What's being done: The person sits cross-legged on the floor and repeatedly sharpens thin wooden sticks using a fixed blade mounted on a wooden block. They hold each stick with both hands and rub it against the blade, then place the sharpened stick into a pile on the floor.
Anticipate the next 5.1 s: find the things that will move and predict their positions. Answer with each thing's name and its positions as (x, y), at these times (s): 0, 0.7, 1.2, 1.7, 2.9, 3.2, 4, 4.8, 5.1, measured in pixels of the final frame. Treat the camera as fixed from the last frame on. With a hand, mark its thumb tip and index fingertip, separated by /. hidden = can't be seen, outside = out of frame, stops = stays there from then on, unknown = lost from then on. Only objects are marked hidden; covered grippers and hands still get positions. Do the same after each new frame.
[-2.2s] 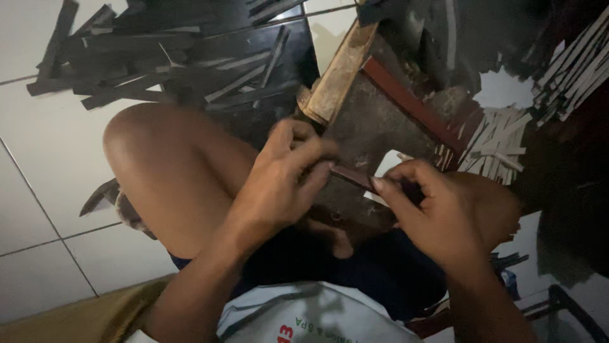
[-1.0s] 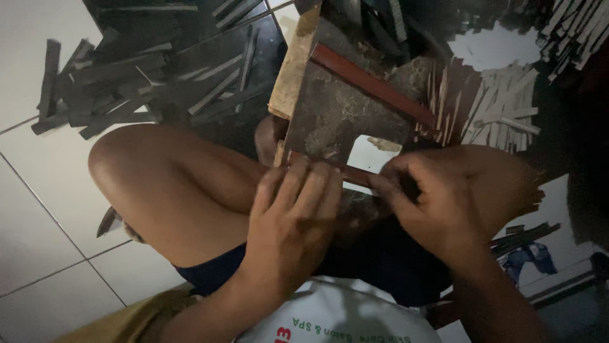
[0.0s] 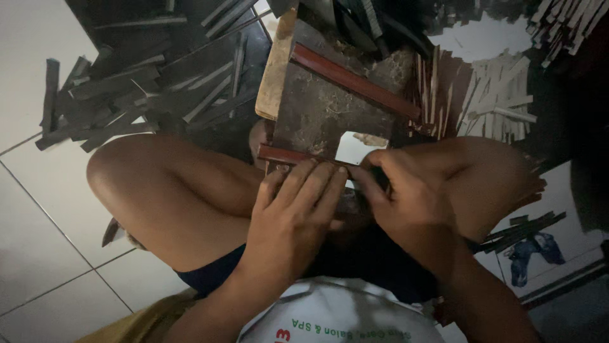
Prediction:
reddish-brown strip: (314, 162) (318, 165) (317, 167) (322, 163) (345, 72) stops
reddish-brown strip: hidden hidden hidden hidden hidden hidden (471, 66) (311, 158) (308, 155)
black strip: hidden hidden hidden hidden hidden hidden (346, 176) (278, 153) (278, 151)
left hand: (338, 219)/(341, 167) (347, 212)/(363, 174) (353, 216)/(361, 174) (343, 205)/(357, 174) outside outside (313, 170)/(316, 152) (282, 162)/(278, 143) (278, 158)/(279, 143)
right hand: (357, 176)/(369, 166) (378, 180)/(383, 174) (377, 208)/(370, 178) (372, 180)/(381, 163) (463, 50)/(472, 49) (407, 83)/(423, 76) (468, 65)/(468, 68) (330, 162)/(330, 156) (330, 159)/(331, 155)

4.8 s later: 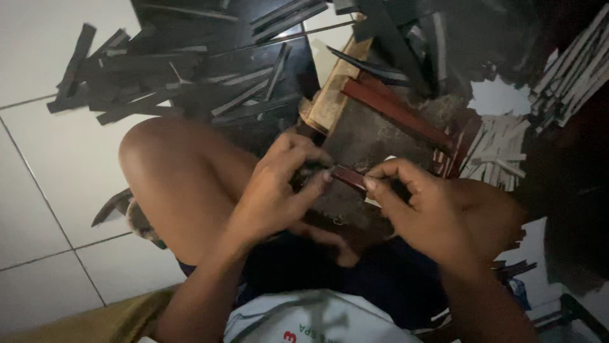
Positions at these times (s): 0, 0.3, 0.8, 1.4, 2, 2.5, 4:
reddish-brown strip: (352, 178) (348, 175) (353, 180) (362, 185) (371, 189) (367, 190) (352, 182)
left hand: (327, 178)/(328, 159) (322, 173)/(326, 159) (333, 171)/(328, 154) (329, 195)/(350, 176) (363, 237)/(374, 188) (364, 233)/(386, 195) (380, 236)/(399, 198)
right hand: (367, 186)/(366, 179) (366, 183)/(365, 179) (370, 188)/(373, 183) (388, 195)/(390, 195) (398, 204)/(403, 196) (402, 206)/(405, 199) (405, 204)/(409, 197)

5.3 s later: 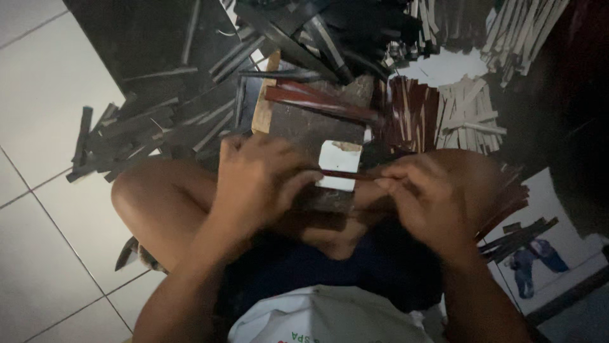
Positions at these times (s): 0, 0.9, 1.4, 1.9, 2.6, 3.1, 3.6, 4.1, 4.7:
reddish-brown strip: (335, 173) (320, 113) stops
reddish-brown strip: hidden hidden hidden (429, 95) (294, 161) (297, 161) (307, 162) stops
black strip: hidden hidden (277, 68) (319, 167) (271, 160) (275, 161) (280, 163) hidden hidden
left hand: (313, 177)/(307, 165) (249, 50)/(264, 22) (255, 42)/(261, 32) (293, 192)/(305, 167) (271, 165)/(258, 145) (282, 157)/(266, 139) (281, 164)/(283, 152) (279, 170)/(281, 156) (294, 204)/(293, 172)
right hand: (383, 183)/(385, 174) (401, 109)/(414, 105) (389, 103)/(395, 83) (431, 98)/(431, 86) (314, 161)/(316, 158) (309, 157)/(310, 156) (333, 164)/(340, 158) (330, 168)/(340, 163) (323, 163)/(344, 161)

